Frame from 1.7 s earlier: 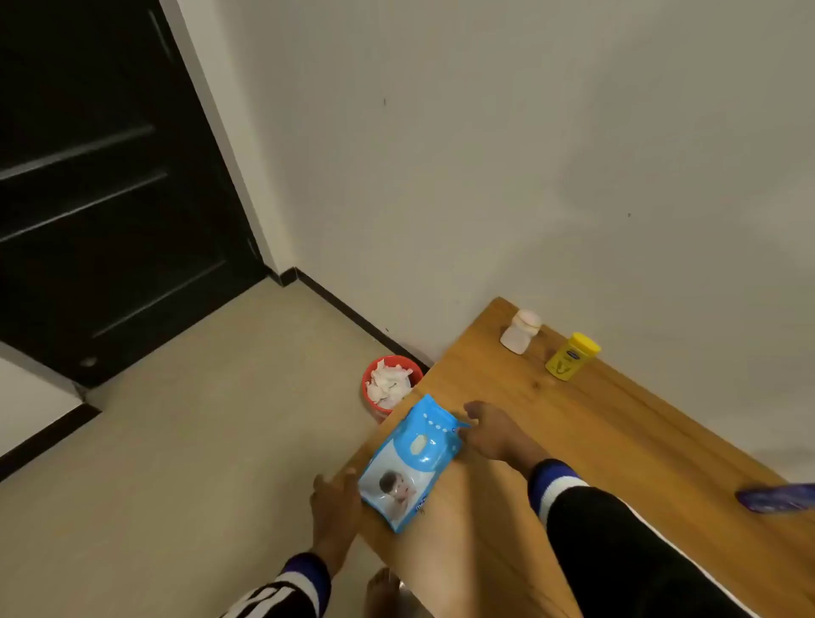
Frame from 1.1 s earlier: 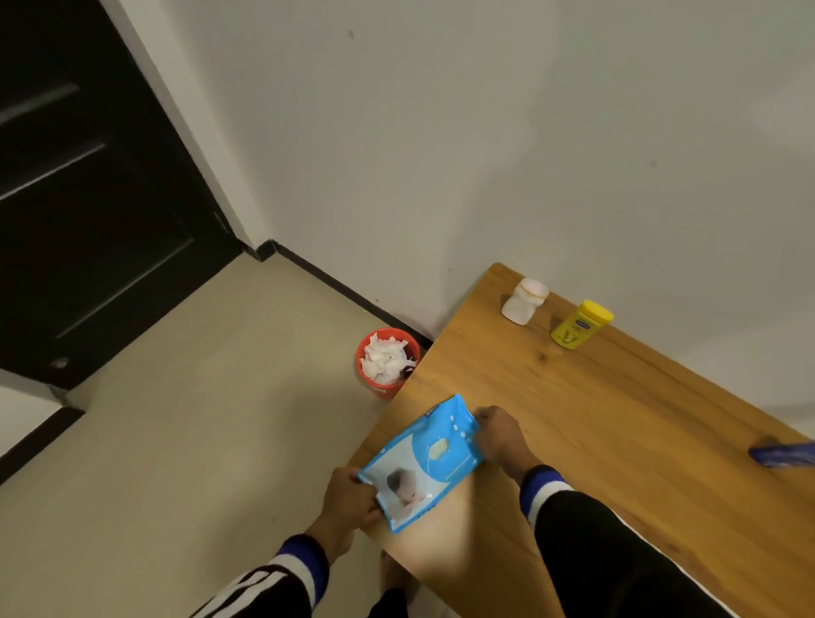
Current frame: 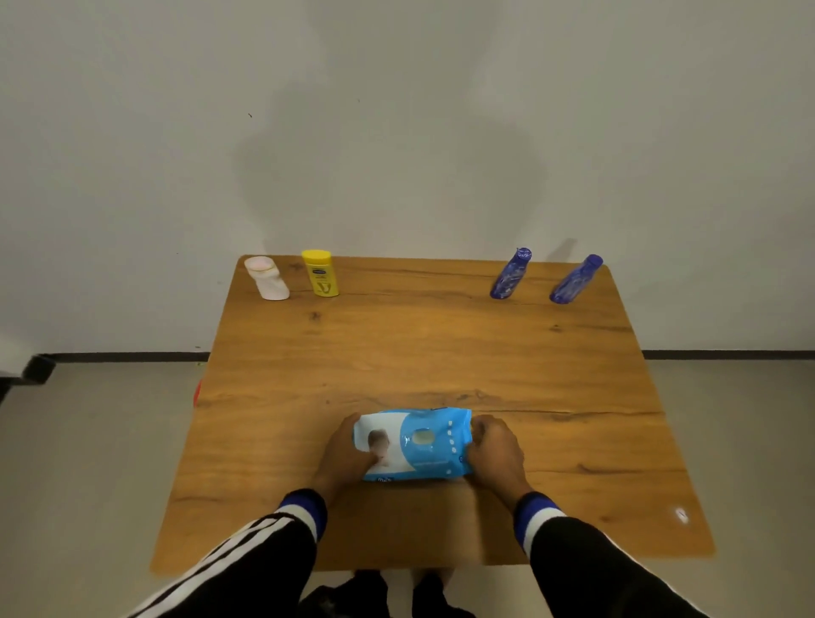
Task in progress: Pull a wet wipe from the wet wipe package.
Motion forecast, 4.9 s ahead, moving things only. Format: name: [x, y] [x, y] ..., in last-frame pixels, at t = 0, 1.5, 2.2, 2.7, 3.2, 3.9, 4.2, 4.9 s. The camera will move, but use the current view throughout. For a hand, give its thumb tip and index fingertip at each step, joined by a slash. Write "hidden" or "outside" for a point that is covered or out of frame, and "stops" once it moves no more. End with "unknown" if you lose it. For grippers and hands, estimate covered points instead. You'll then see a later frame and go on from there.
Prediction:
blue wet wipe package: [414, 445] [373, 440] [367, 455] [373, 498] [359, 519] [359, 519] [359, 519] [403, 459]
white wet wipe: hidden hidden [422, 422] [420, 405] [416, 402] [435, 408] [455, 420] [499, 426]
left hand: [380, 451]/[373, 427] [355, 447]/[369, 429] [367, 423]/[366, 400] [410, 427]/[409, 425] [386, 392]/[395, 391] [436, 425]/[439, 421] [447, 472]/[458, 453] [381, 454]/[376, 454]
right hand: [471, 446]/[469, 432] [417, 447]/[417, 445] [430, 412]/[429, 413] [439, 375]/[438, 379] [455, 374]/[453, 373] [449, 408]/[397, 440] [496, 390]/[437, 398] [542, 390]/[477, 393]

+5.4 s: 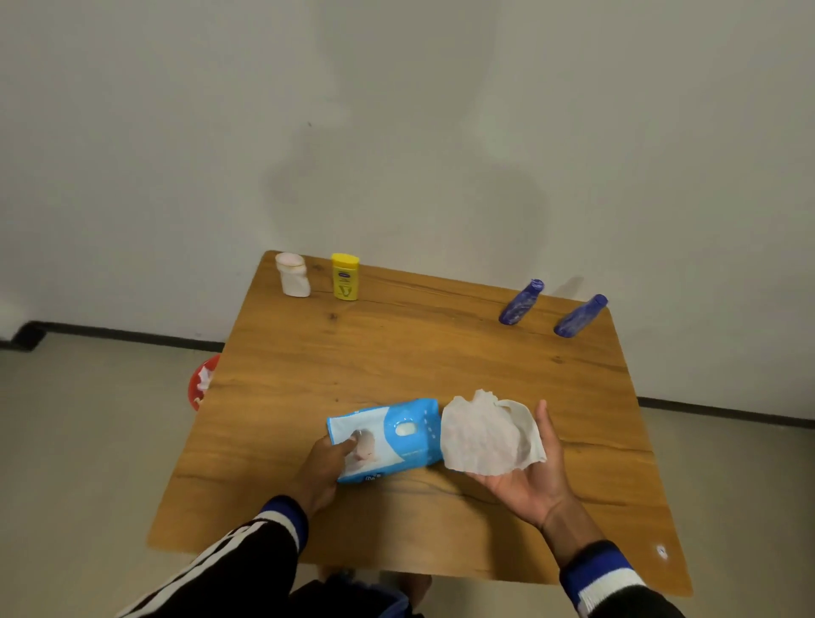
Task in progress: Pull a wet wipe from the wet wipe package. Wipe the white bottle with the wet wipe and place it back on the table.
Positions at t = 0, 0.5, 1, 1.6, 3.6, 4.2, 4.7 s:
blue wet wipe package: [386, 440] [215, 457] [223, 467] [227, 425] stops
white wet wipe: [490, 435] [417, 411] [420, 408] [390, 396] hidden hidden hidden
white bottle: [293, 275] [293, 275] [293, 275] [293, 275] [291, 269] [304, 240] [408, 262]
left hand: [358, 439]/[364, 434] [195, 488]/[200, 475] [202, 532]/[194, 539] [356, 365]/[360, 365] [286, 269]/[294, 258] [295, 217]/[302, 216] [406, 225]/[417, 230]
right hand: [528, 397]/[470, 402] [446, 365]/[393, 388] [447, 364]/[399, 383] [431, 353]/[373, 377] unknown

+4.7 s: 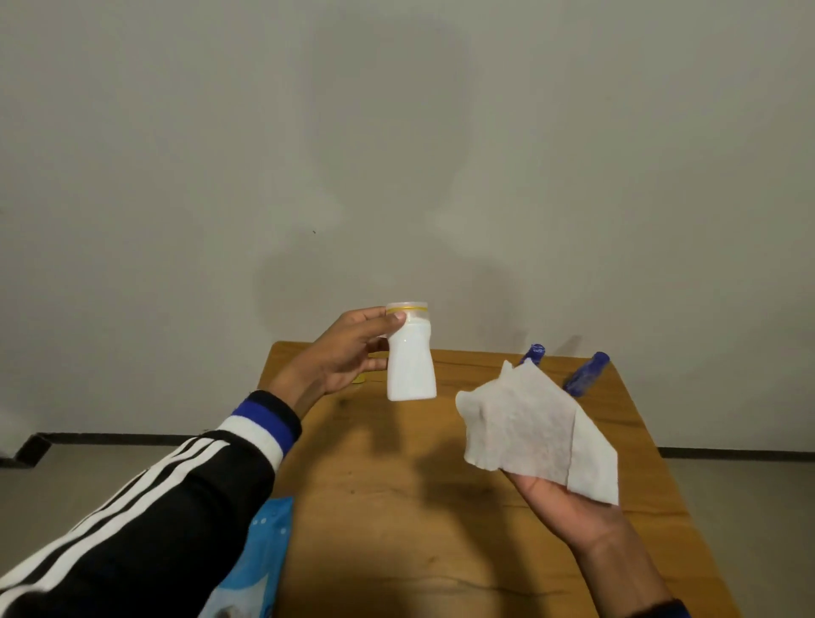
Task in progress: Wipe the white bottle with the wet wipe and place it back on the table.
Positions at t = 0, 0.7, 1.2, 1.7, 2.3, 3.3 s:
white wet wipe: hidden [683, 446] [699, 433] [513, 429] [487, 382] [469, 379]
white bottle: [410, 352] [524, 419] [504, 401] [507, 383] hidden hidden
left hand: [405, 319]/[415, 321] [517, 376]/[516, 371] [490, 365]/[493, 358] [518, 373]/[527, 372] [466, 333]/[529, 353] [461, 335]/[507, 347]

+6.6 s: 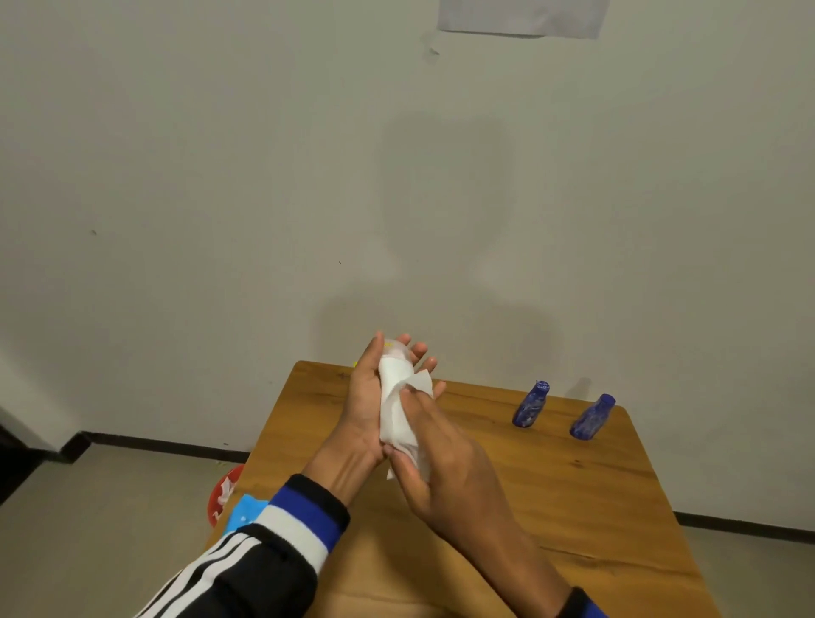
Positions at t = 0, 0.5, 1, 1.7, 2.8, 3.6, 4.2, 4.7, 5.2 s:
white wet wipe: [406, 414] [462, 439] [442, 350] [450, 416] [488, 378] [420, 386] [412, 421] [427, 408] [453, 384]
white bottle: hidden [445, 376] [440, 385] [434, 398] [421, 405] [408, 392] [402, 390] [408, 400] [427, 414]
right hand: [385, 446]/[401, 387] [453, 399]/[459, 399] [443, 372]/[435, 339] [459, 407]/[452, 363] [498, 344]/[493, 343] [429, 415]/[409, 373] [430, 456]/[406, 409] [432, 403]/[406, 392] [445, 390]/[419, 373]

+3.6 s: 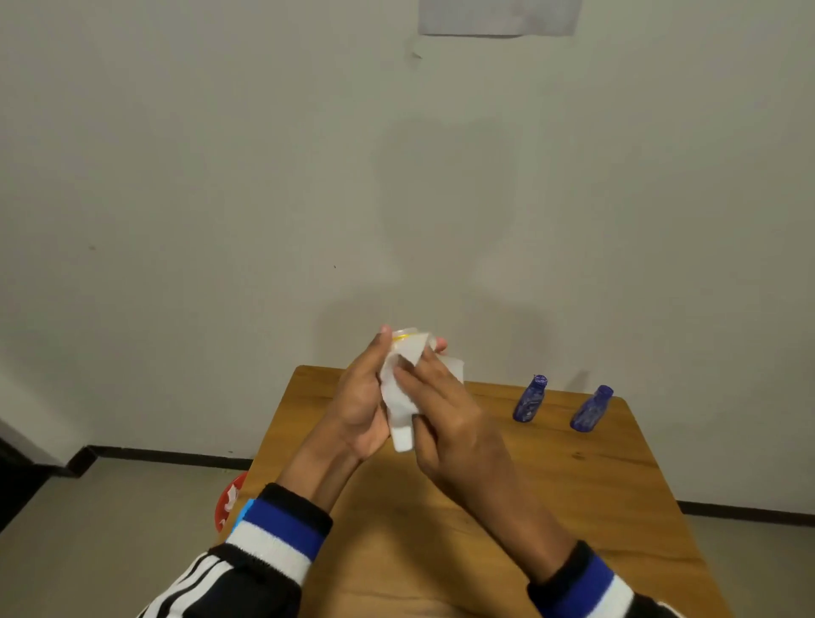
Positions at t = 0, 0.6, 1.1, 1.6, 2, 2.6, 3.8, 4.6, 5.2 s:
white wet wipe: [414, 382] [407, 417] [422, 404] [446, 379] [456, 388] [421, 382] [396, 389] [446, 447] [382, 450]
white bottle: [402, 389] [398, 388] [404, 397] [423, 411] [426, 405] [394, 404] [373, 404] [347, 447] [281, 419]
left hand: [390, 330]/[436, 348] [383, 333]/[426, 359] [392, 350]/[406, 369] [444, 355]/[431, 357] [406, 353]/[426, 368] [374, 351]/[406, 361] [367, 347]/[414, 360] [339, 402]/[334, 390] [279, 397]/[258, 388]
right hand: [423, 410]/[402, 370] [426, 451]/[401, 406] [427, 398]/[401, 389] [439, 385]/[412, 370] [454, 385]/[435, 383] [433, 376]/[418, 348] [387, 422]/[379, 361] [449, 420]/[432, 421] [393, 431]/[377, 438]

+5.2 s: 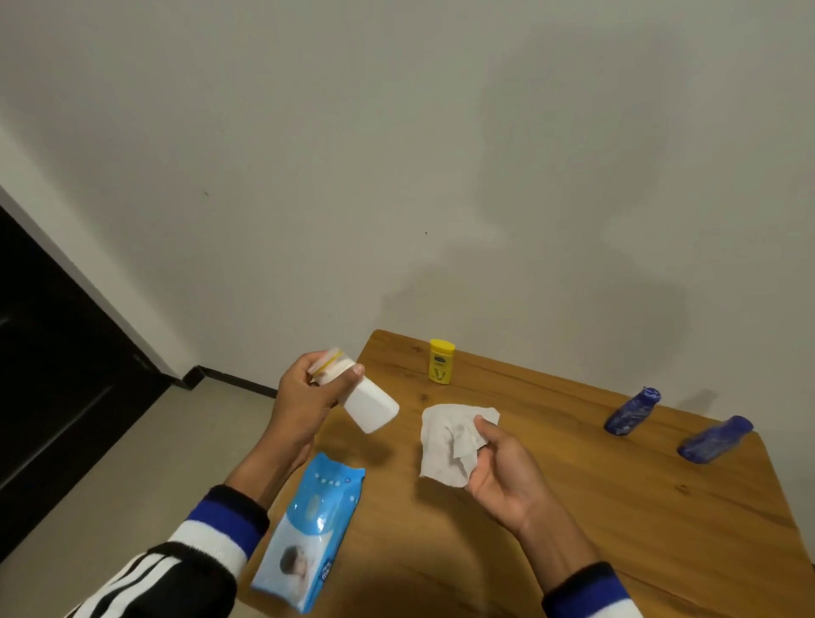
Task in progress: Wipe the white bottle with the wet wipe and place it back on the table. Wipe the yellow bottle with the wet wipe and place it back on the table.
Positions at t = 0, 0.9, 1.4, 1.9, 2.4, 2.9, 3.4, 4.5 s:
white wet wipe: [456, 442] [393, 352] [395, 362] [383, 363] [376, 376] [367, 375] [416, 412] [452, 413]
white bottle: [357, 391] [333, 325] [332, 322] [333, 321] [337, 331] [327, 333] [380, 343] [386, 331]
left hand: [357, 369]/[337, 354] [339, 328]/[329, 317] [339, 329]/[327, 316] [339, 328]/[328, 316] [344, 336]/[333, 326] [333, 338]/[323, 328] [385, 345]/[380, 331] [434, 352]/[442, 327]
right hand: [472, 425]/[452, 427] [395, 351]/[394, 341] [367, 366]/[394, 353] [358, 378]/[381, 356] [355, 396]/[369, 372] [353, 393]/[364, 370] [425, 420]/[417, 406] [457, 411]/[454, 400]

